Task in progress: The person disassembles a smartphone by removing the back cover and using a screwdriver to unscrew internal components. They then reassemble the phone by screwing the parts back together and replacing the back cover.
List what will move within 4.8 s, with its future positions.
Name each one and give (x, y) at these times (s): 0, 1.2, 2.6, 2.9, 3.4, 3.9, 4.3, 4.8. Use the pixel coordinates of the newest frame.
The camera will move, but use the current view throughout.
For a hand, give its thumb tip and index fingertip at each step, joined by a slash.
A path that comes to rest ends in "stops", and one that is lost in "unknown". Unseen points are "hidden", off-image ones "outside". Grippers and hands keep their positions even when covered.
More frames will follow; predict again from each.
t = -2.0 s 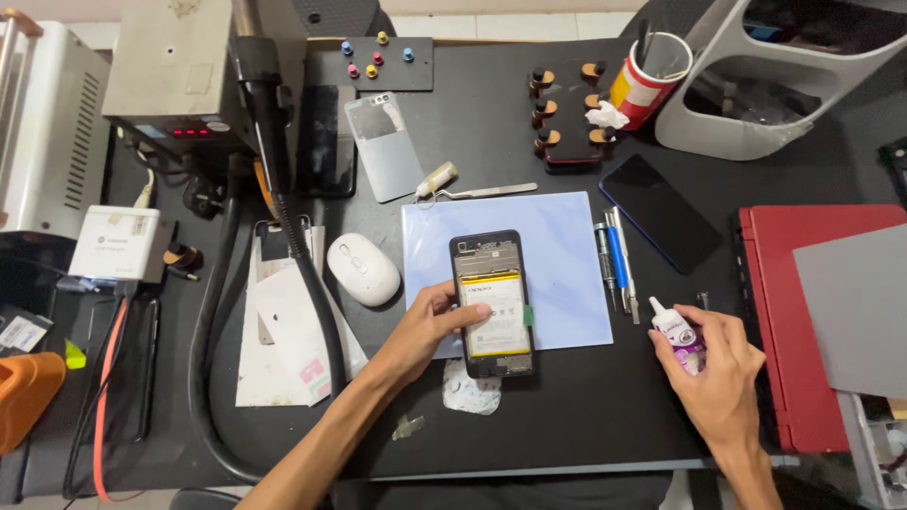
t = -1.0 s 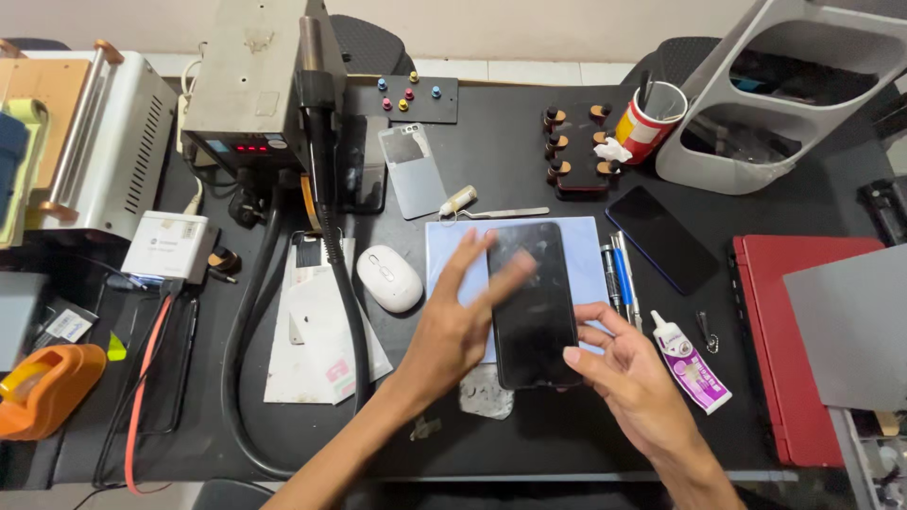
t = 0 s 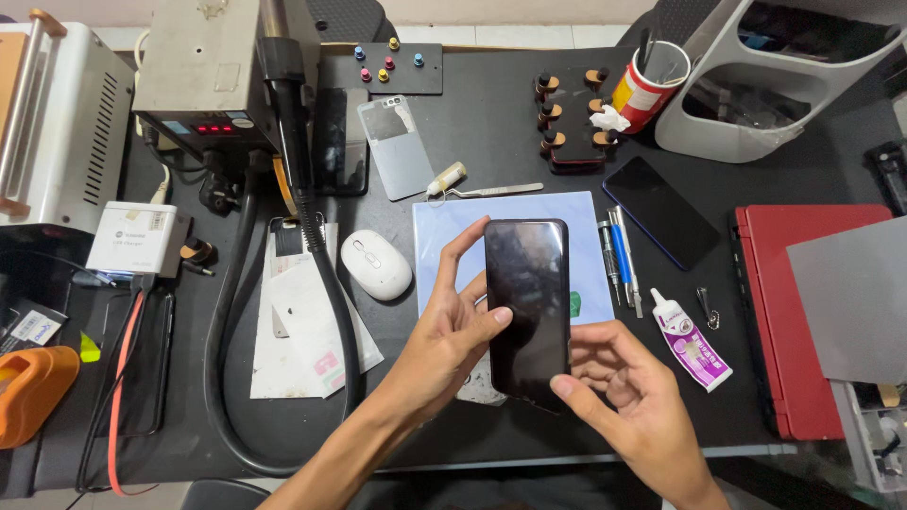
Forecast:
opened smartphone with exposed battery: (527, 312) (420, 286) (169, 322) (177, 320) (191, 323) (215, 325) (295, 319) (436, 289)
left hand: (512, 315)/(486, 222) (437, 298)/(374, 209) (161, 308)/(106, 286) (168, 307)/(119, 282) (181, 308)/(137, 281) (220, 310)/(183, 273) (309, 318)/(254, 259) (462, 292)/(403, 222)
right hand: (561, 385)/(560, 342) (459, 360)/(456, 319) (193, 256)/(187, 238) (200, 258)/(195, 237) (210, 334)/(180, 293) (252, 364)/(209, 293) (348, 376)/(323, 294) (461, 357)/(460, 278)

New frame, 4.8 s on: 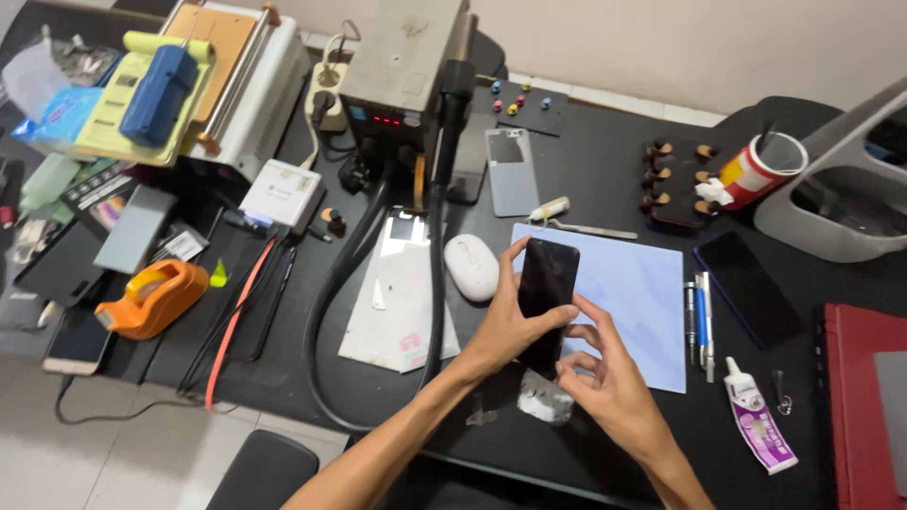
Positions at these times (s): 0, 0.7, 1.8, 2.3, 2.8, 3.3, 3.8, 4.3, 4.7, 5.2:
opened smartphone with exposed battery: (546, 303) (561, 332) (571, 343) (546, 359) (540, 366) (579, 294) (540, 305) (544, 311) (569, 345) (588, 345)
left hand: (574, 312)/(528, 235) (567, 323)/(545, 262) (551, 380)/(587, 289) (537, 400)/(605, 311) (526, 409)/(602, 330) (558, 324)/(523, 223) (556, 311)/(526, 257) (553, 309)/(525, 256) (576, 344)/(557, 286) (608, 400)/(570, 291)
right hand: (555, 372)/(569, 299) (588, 336)/(589, 323) (611, 361)/(595, 326) (607, 359)/(594, 342) (601, 365)/(584, 354) (604, 344)/(600, 325) (567, 387)/(561, 333) (572, 367)/(563, 347) (598, 354)/(605, 309) (633, 331)/(620, 313)

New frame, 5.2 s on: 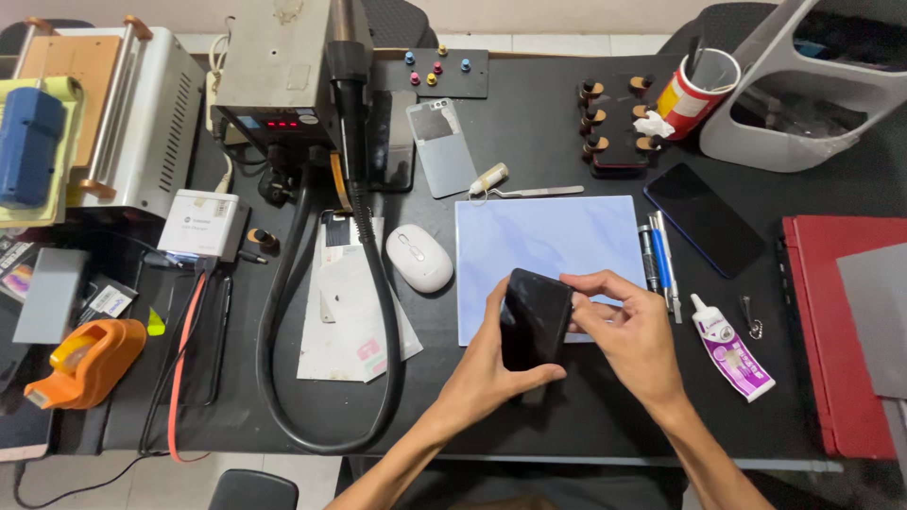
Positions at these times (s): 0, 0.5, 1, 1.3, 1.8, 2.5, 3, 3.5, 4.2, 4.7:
opened smartphone with exposed battery: (534, 323) (534, 336) (522, 357) (524, 358) (531, 354) (524, 363) (482, 312) (467, 315) (449, 312) (438, 302)
thin black phone frame: hidden hidden hidden hidden hidden hidden hidden (478, 309) (522, 290) (505, 175)
left hand: (561, 376)/(509, 271) (527, 391)/(527, 284) (498, 401)/(534, 312) (501, 402)/(534, 312) (505, 396)/(537, 305) (498, 406)/(544, 316) (489, 328)/(486, 253) (456, 333)/(482, 252) (444, 338)/(443, 230) (437, 328)/(426, 222)
right hand: (574, 300)/(561, 283) (581, 329)/(562, 297) (572, 329)/(555, 320) (572, 327)/(556, 321) (577, 331)/(555, 316) (580, 336)/(563, 329) (531, 340)/(526, 303) (485, 393)/(488, 336) (554, 336)/(540, 336) (538, 177)/(516, 189)

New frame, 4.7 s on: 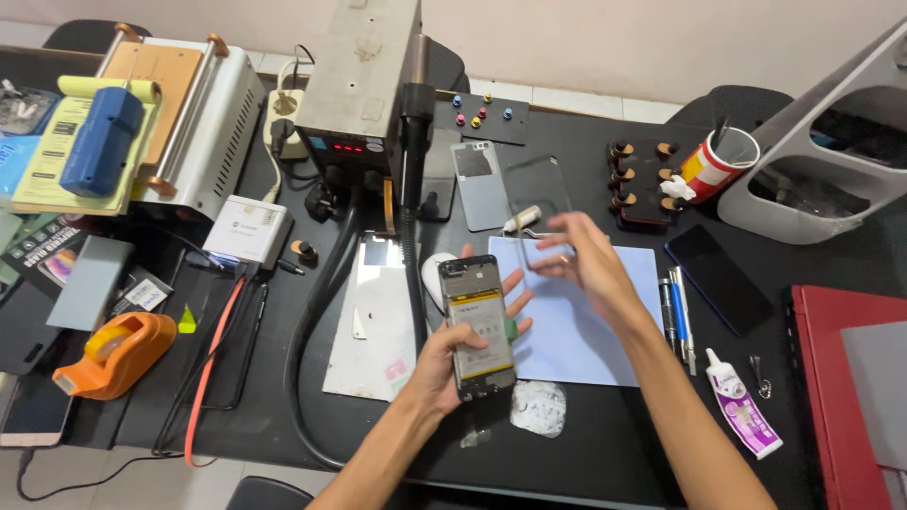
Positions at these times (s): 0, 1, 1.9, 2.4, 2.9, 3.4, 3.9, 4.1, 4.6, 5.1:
opened smartphone with exposed battery: (476, 326) (490, 336) (499, 348) (507, 340) (565, 360) (580, 353) stops
thin black phone frame: (541, 213) (480, 189) stops
small white-capped bottle: (522, 220) (577, 211) (664, 234) stops
crumpled white wipe: (537, 408) (537, 408) (537, 408) (607, 427) (671, 424) stops
black and silver precision screwdriver: (667, 315) (667, 315) (667, 315) (667, 315) (667, 315) (667, 315) (667, 315) (667, 315) (669, 312) (701, 309)
left hand: (476, 351)/(470, 248) (487, 354)/(491, 260) (508, 328)/(509, 309) (506, 328)/(509, 303) (552, 359)/(551, 338) (545, 382)/(549, 292) (544, 378)/(544, 301) (546, 379)/(539, 295) (541, 379)/(525, 286) (538, 371)/(538, 294)
right hand: (575, 219)/(551, 227) (579, 227)/(589, 209) (605, 332)/(614, 308) (590, 470)/(599, 424) (566, 414)/(609, 345) (593, 401)/(603, 330) (596, 381)/(609, 316) (650, 323)/(674, 294) (661, 318)/(684, 309) (714, 306)/(704, 303)

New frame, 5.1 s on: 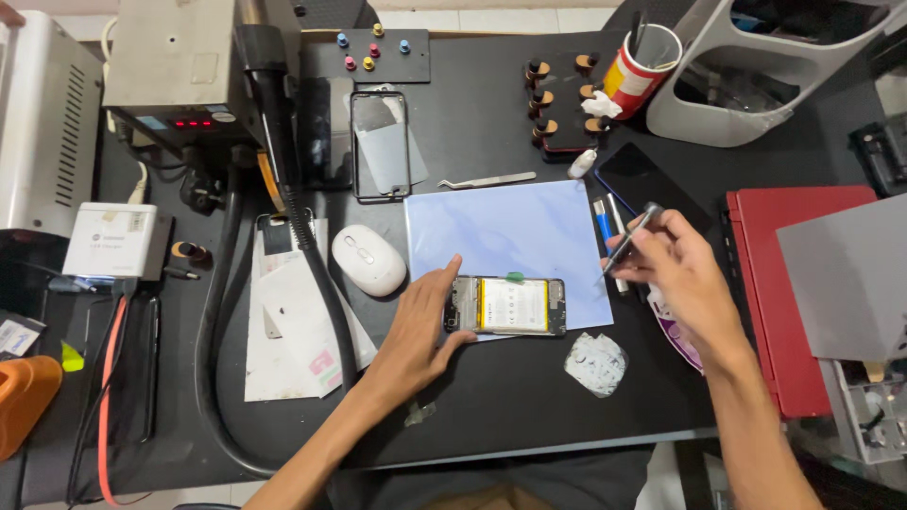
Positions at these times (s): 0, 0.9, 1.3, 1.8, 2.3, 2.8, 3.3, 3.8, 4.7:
black and silver precision screwdriver: (629, 239) (575, 280) (574, 288) (574, 284) (571, 292) (558, 280) (557, 280) (553, 282) (618, 271)
left hand: (472, 337)/(454, 258) (475, 338)/(463, 269) (474, 337)/(462, 271) (476, 340)/(463, 271) (508, 324)/(504, 270) (543, 304)/(538, 283) (545, 308)/(537, 286) (542, 305)/(535, 287) (520, 266)/(508, 263)
right hand: (641, 234)/(632, 232) (564, 297)/(596, 272) (559, 298)/(598, 282) (557, 293)/(577, 277) (547, 300)/(574, 290) (559, 289)/(575, 279) (566, 283)/(578, 270) (558, 292)/(570, 279) (622, 255)/(640, 238)

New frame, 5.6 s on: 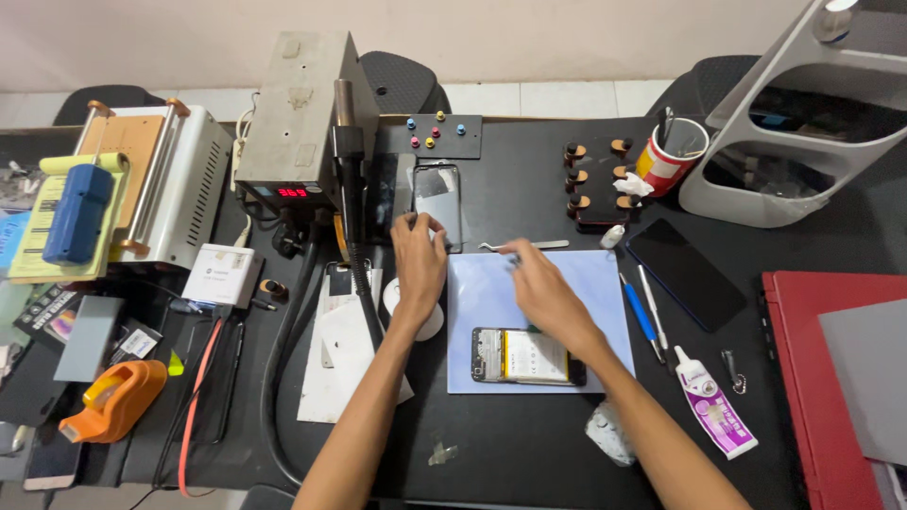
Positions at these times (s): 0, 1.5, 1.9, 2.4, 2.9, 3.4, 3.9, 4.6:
black and silver precision screwdriver: (513, 261) (532, 228) stops
gray parts organizer with drawer: (870, 382) (870, 382) (870, 382) outside outside outside outside outside
left hand: (442, 233)/(435, 228) (550, 280)/(526, 286) (777, 318)/(771, 307) outside outside outside (872, 317)/(880, 310) (832, 325)/(817, 298)
right hand: (518, 270)/(509, 252) (569, 290)/(582, 283) outside outside outside outside outside outside

